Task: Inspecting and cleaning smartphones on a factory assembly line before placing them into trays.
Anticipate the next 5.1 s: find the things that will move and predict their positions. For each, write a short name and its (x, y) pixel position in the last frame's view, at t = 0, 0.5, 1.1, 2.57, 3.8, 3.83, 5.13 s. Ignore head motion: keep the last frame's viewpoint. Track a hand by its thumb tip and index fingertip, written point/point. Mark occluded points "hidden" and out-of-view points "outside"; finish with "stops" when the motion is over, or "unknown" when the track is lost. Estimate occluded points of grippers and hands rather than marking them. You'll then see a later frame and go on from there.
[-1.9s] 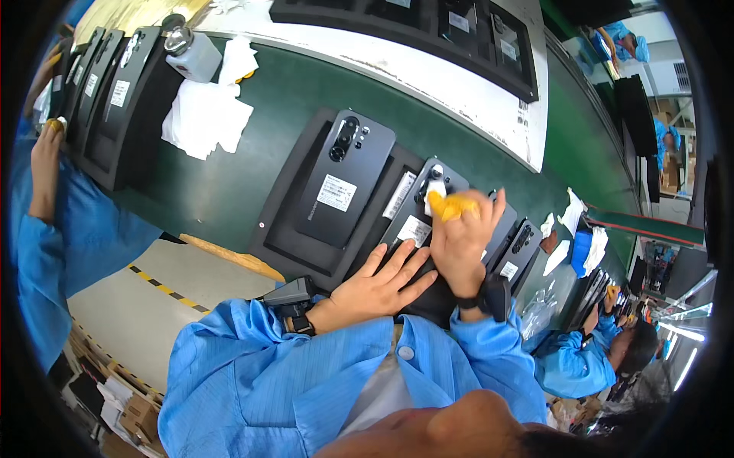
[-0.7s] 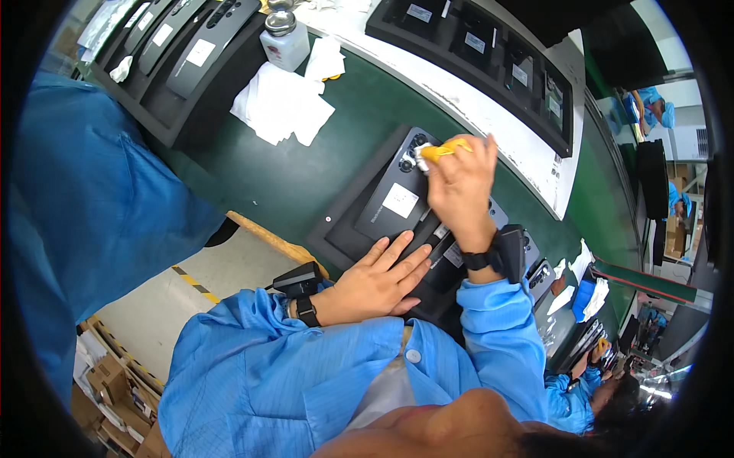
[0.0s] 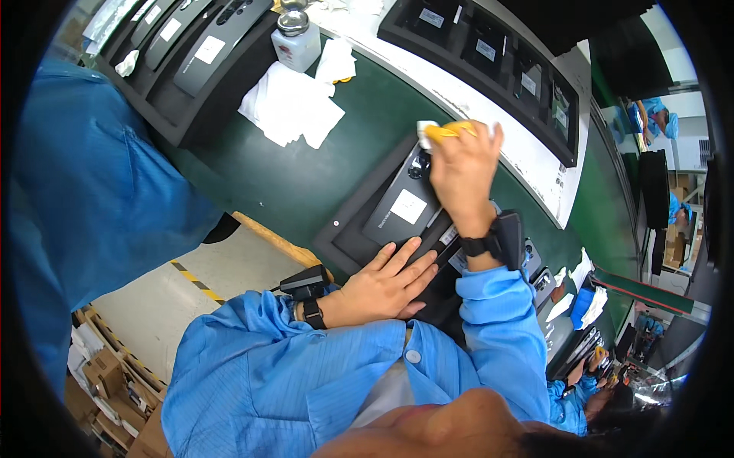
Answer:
small white cleaning wipe: (425, 133) (267, 171) (470, 179) (560, 307) stops
small white cleaning wipe: (560, 277) (560, 277) (560, 277) (451, 209) (457, 189) (451, 183) (455, 156)
left hand: (419, 306)/(433, 269) (349, 295)/(340, 256) (293, 305)/(277, 275) (431, 197)/(441, 200) (420, 251)/(427, 222) (420, 254)/(428, 223) (417, 278)/(429, 243)
right hand: (436, 142)/(433, 136) (283, 180)/(276, 175) (471, 184)/(476, 180) (464, 198)/(460, 193) (462, 207)/(464, 194) (458, 202)/(458, 186) (463, 187)/(458, 159)

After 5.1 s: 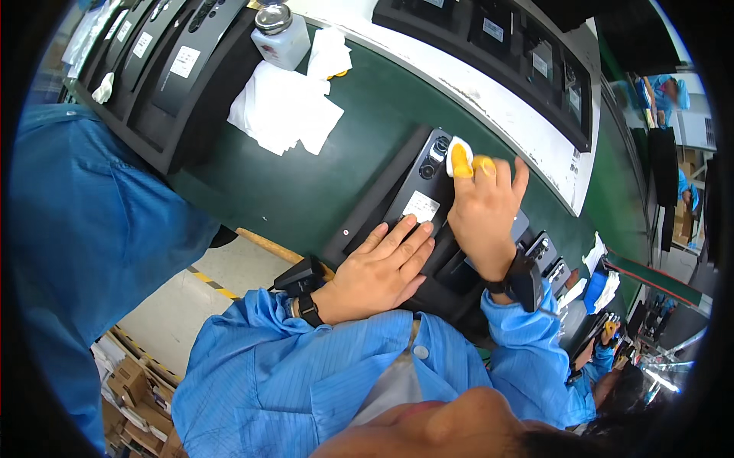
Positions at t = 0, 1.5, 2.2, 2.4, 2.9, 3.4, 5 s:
right hand: (464, 187)/(460, 160) (472, 182)/(469, 176) (465, 183)/(465, 182) (464, 163)/(459, 157) (471, 181)/(468, 170) (472, 173)/(465, 157) (461, 179)/(456, 168)

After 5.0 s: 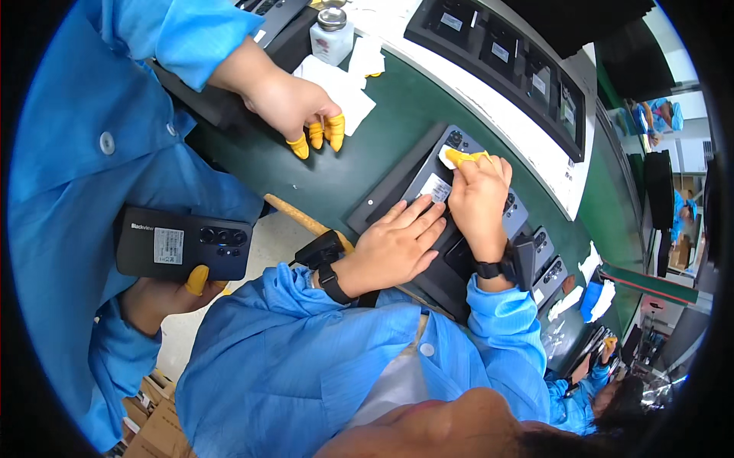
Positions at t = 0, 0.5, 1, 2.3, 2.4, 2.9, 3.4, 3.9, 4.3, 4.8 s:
small white cleaning wipe: (447, 156) (453, 161) (452, 193) (499, 249) (499, 249) (508, 261) (501, 242) (530, 244) (525, 273) (487, 208)
left hand: (434, 254)/(444, 221) (431, 255)/(441, 224) (428, 258)/(439, 225) (411, 255)/(427, 226) (410, 255)/(427, 225) (430, 288)/(451, 276) (443, 296)/(470, 273) (479, 289)/(518, 270) (448, 278)/(486, 253) (451, 295)/(473, 271)
right hand: (462, 171)/(457, 162) (463, 175)/(461, 168) (464, 206)/(458, 197) (503, 265)/(506, 252) (503, 266)/(506, 254) (510, 275)/(513, 272) (509, 258)/(511, 251) (539, 254)/(533, 242) (530, 284)/(529, 266) (495, 223)/(494, 219)

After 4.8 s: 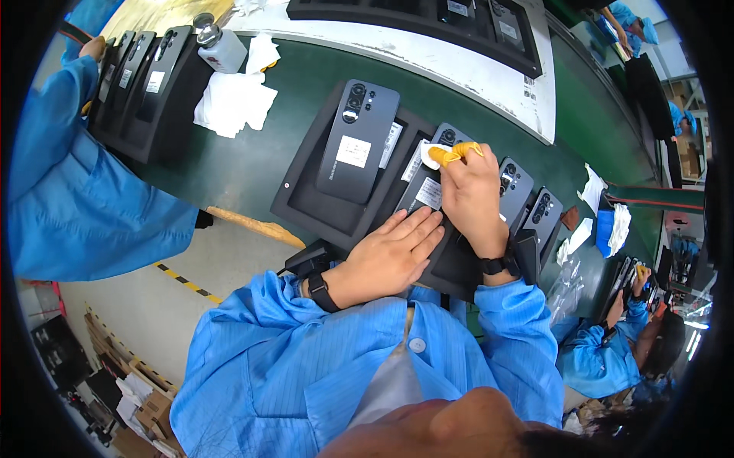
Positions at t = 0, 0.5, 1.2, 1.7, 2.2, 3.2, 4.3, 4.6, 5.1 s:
small white cleaning wipe: (432, 155) (435, 173) (450, 150) (439, 157) (453, 148) (451, 163) (454, 162) (529, 189) (501, 174)
right hand: (447, 170)/(444, 165) (443, 193)/(449, 191) (460, 165)/(464, 166) (450, 168)/(454, 167) (465, 157)/(469, 160) (464, 177)/(466, 177) (462, 179)/(456, 162) (532, 203)/(535, 193) (512, 185)/(509, 184)

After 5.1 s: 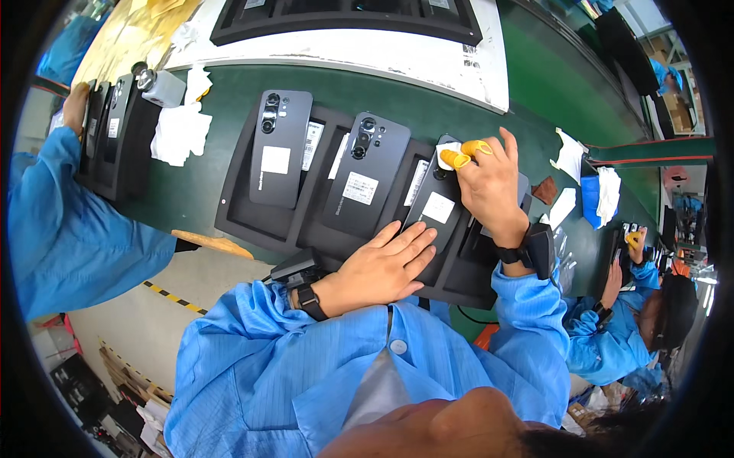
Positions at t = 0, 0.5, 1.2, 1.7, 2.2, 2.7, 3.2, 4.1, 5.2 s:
small white cleaning wipe: (447, 155) (449, 149) (449, 155) (436, 158) (457, 168) (437, 148) (448, 166) (447, 179) (493, 180)
right hand: (462, 164)/(458, 164) (460, 163)/(457, 157) (457, 164)/(461, 168) (449, 171)/(451, 174) (469, 178)/(470, 180) (451, 159)/(452, 158) (455, 176)/(459, 183) (454, 191)/(454, 184) (503, 187)/(502, 182)

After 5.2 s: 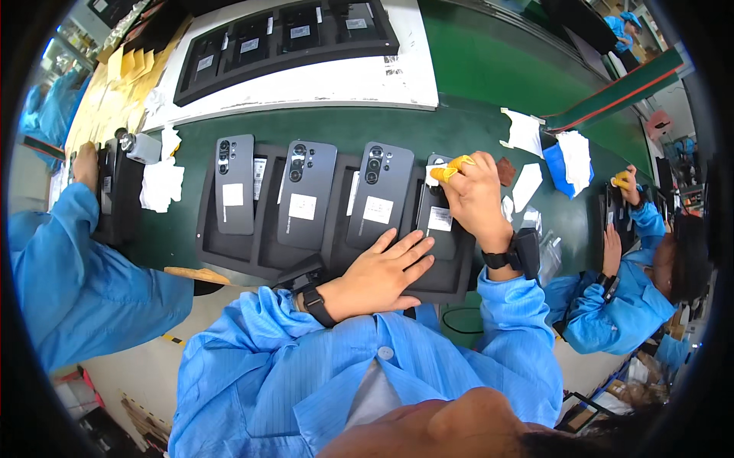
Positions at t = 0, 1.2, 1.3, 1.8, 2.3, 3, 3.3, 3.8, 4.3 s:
small white cleaning wipe: (435, 174) (432, 184) (439, 183) (455, 185) (444, 171) (443, 184) (439, 197) (447, 176) (442, 191)
right hand: (447, 178)/(444, 173) (443, 190)/(447, 190) (448, 191)/(452, 192) (463, 190)/(468, 191) (454, 180)/(458, 180) (453, 192)/(457, 197) (449, 202)/(454, 205) (456, 180)/(459, 181) (448, 201)/(453, 200)

